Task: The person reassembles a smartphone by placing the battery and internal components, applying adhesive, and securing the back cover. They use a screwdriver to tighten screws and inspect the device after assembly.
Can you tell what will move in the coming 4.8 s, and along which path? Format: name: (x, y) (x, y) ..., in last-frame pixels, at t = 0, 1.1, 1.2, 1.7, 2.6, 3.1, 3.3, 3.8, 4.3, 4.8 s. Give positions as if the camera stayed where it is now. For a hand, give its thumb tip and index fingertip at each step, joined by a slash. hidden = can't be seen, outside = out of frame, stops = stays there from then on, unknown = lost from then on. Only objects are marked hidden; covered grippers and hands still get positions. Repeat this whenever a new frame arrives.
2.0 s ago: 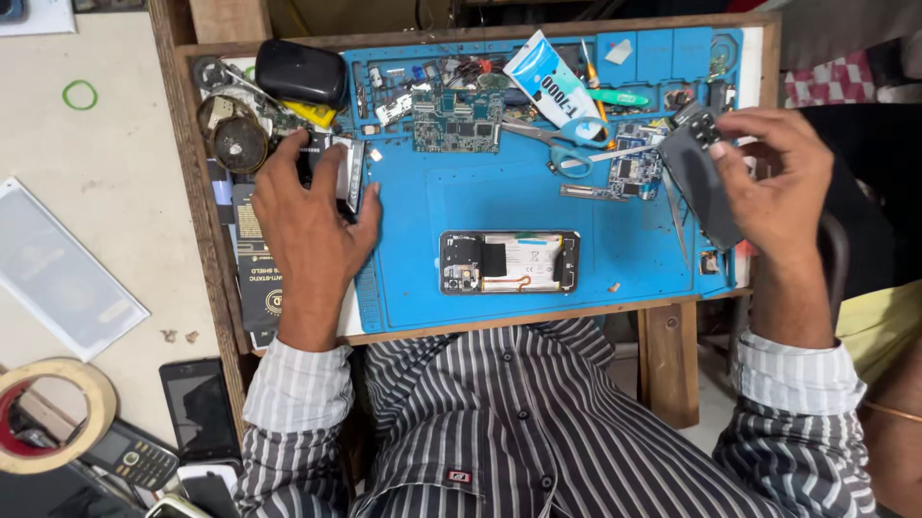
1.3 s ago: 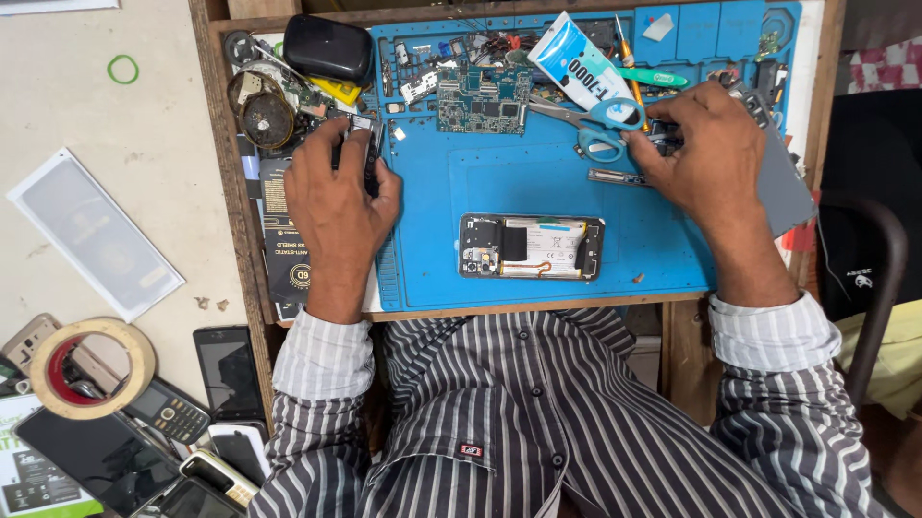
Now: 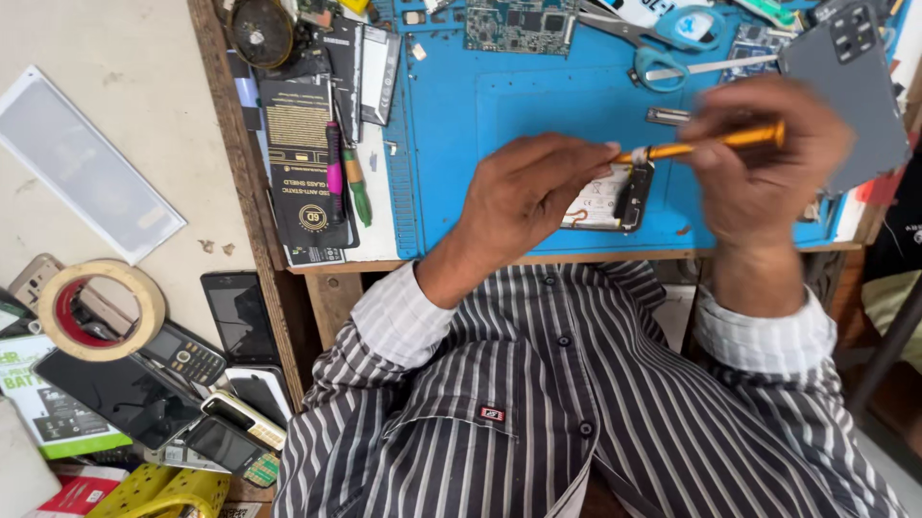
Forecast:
orange precision screwdriver: (699, 145) (672, 158) (666, 157) (669, 146) (453, 40) (483, 92) (478, 36) (498, 64) (531, 87) (529, 99)
opened smartphone with exposed battery: (579, 196) (577, 173) (572, 174) (562, 178) (544, 171) stops
left hand: (596, 178)/(606, 151) (541, 229)/(535, 151) (541, 225)/(535, 150) (527, 228)/(518, 157) (441, 178)/(413, 139) (438, 174)/(409, 141) (438, 176)/(409, 142) (436, 165)/(406, 131) (438, 135)/(431, 130) (443, 146)/(431, 137)
right hand: (704, 148)/(708, 111) (627, 223)/(658, 121) (624, 222)/(654, 121) (635, 218)/(671, 126) (418, 53)/(428, 40) (456, 99)/(462, 84) (448, 45)/(460, 29) (468, 74)/(477, 58) (509, 92)/(521, 75) (509, 103)/(521, 90)

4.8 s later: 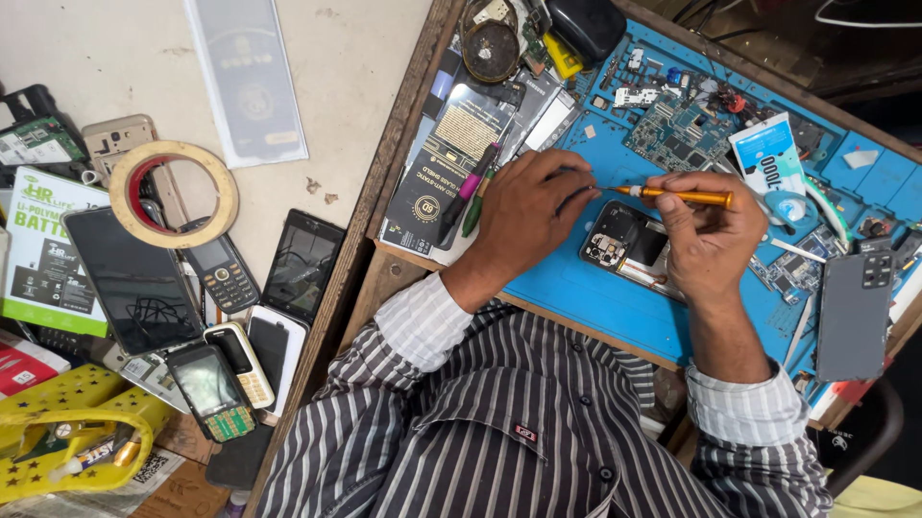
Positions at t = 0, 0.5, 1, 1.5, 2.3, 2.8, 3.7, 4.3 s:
orange precision screwdriver: (668, 194) (720, 226) (701, 251) (693, 250) (697, 264) (655, 236) (688, 237) (661, 243)
opened smartphone with exposed battery: (643, 250) (643, 250) (643, 250) (643, 250) (670, 251) (683, 245) (694, 252) (687, 246)
left hand: (595, 196)/(590, 185) (615, 229)/(606, 214) (627, 246)/(617, 229) (630, 247)/(626, 228) (622, 289)/(645, 232) (623, 266)/(657, 213) (623, 271)/(668, 220) (615, 261)/(660, 212)
right hand: (662, 191)/(673, 185) (695, 223)/(750, 206) (681, 251)/(753, 242) (673, 251)/(744, 254) (663, 264)/(726, 279) (628, 254)/(663, 241) (637, 243)/(682, 228) (628, 247)/(684, 229)

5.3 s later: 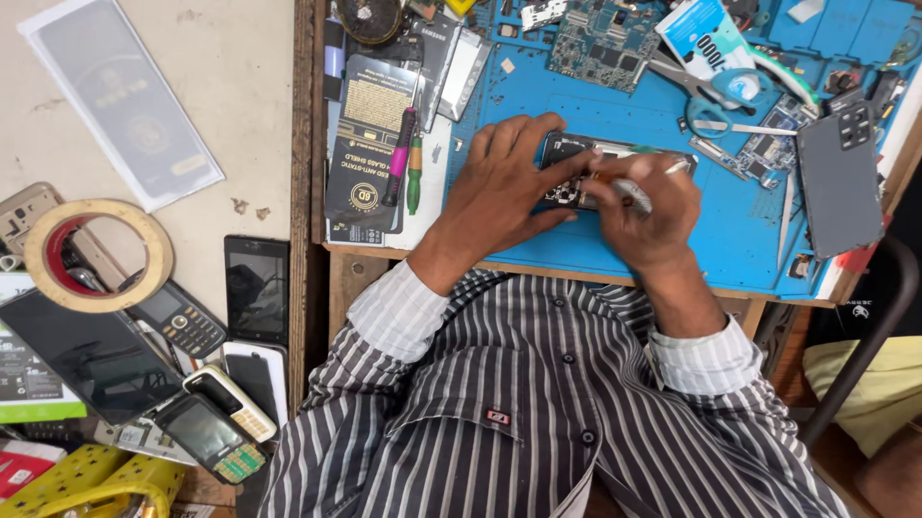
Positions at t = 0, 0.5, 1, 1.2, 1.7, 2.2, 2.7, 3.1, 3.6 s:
orange precision screwdriver: (605, 176) (589, 96) (563, 88) (586, 100) (617, 109) (632, 121) (634, 133) (656, 146) (654, 148)
opened smartphone with exposed battery: (617, 177) (597, 184) (597, 184) (597, 184) (597, 184) (597, 184) (597, 184) (605, 186) (605, 189)
left hand: (573, 216)/(596, 153) (490, 169)/(486, 131) (501, 164)/(493, 130) (526, 159)/(511, 126) (546, 149)/(538, 138) (548, 150)/(549, 138) (564, 173)/(554, 138) (572, 240)/(574, 141) (568, 241)/(571, 145)
right hand: (581, 181)/(638, 157) (560, 113)/(627, 58) (537, 104)/(599, 57) (557, 114)/(630, 74) (582, 124)/(672, 88) (591, 135)/(686, 105) (594, 148)/(683, 122) (626, 147)/(701, 137) (625, 154)/(697, 140)

